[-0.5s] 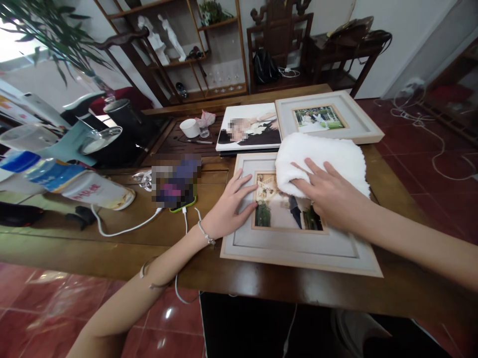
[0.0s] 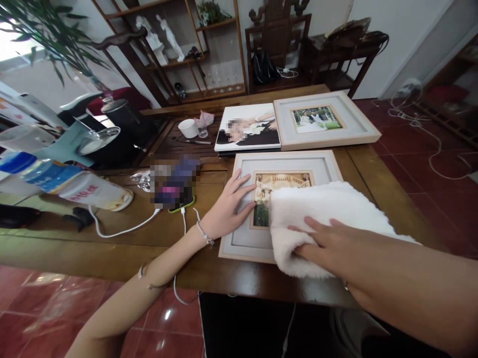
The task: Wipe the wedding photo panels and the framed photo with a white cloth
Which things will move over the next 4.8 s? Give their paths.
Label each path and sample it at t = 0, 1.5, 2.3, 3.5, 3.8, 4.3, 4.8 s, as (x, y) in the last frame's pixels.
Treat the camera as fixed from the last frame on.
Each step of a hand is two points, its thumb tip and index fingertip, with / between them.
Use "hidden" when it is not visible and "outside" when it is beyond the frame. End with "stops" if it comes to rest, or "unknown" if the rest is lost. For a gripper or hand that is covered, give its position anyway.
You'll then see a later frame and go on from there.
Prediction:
white fluffy cloth: (327, 225) (320, 156) (325, 192) (320, 159) (314, 216) (307, 184) (302, 214)
right hand: (335, 271)/(286, 249) (324, 179)/(296, 174) (321, 217)/(289, 215) (320, 187)/(291, 176) (315, 263)/(277, 243) (309, 215)/(278, 203) (306, 264)/(269, 244)

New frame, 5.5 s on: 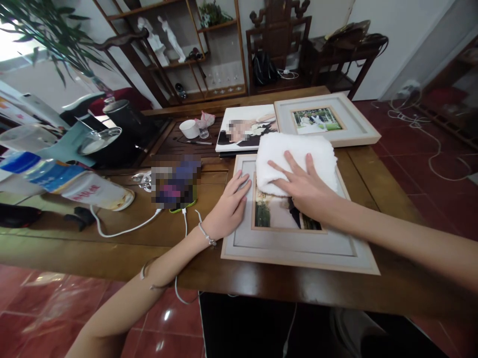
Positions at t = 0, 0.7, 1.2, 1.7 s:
white fluffy cloth: (296, 164) (296, 231) (291, 165) (302, 240)
left hand: (246, 198)/(260, 180) (247, 197)/(259, 181) (246, 192)/(250, 168) (250, 195)/(254, 174)
right hand: (301, 188)/(271, 182) (306, 267)/(269, 259) (282, 187)/(269, 182) (273, 278)/(275, 280)

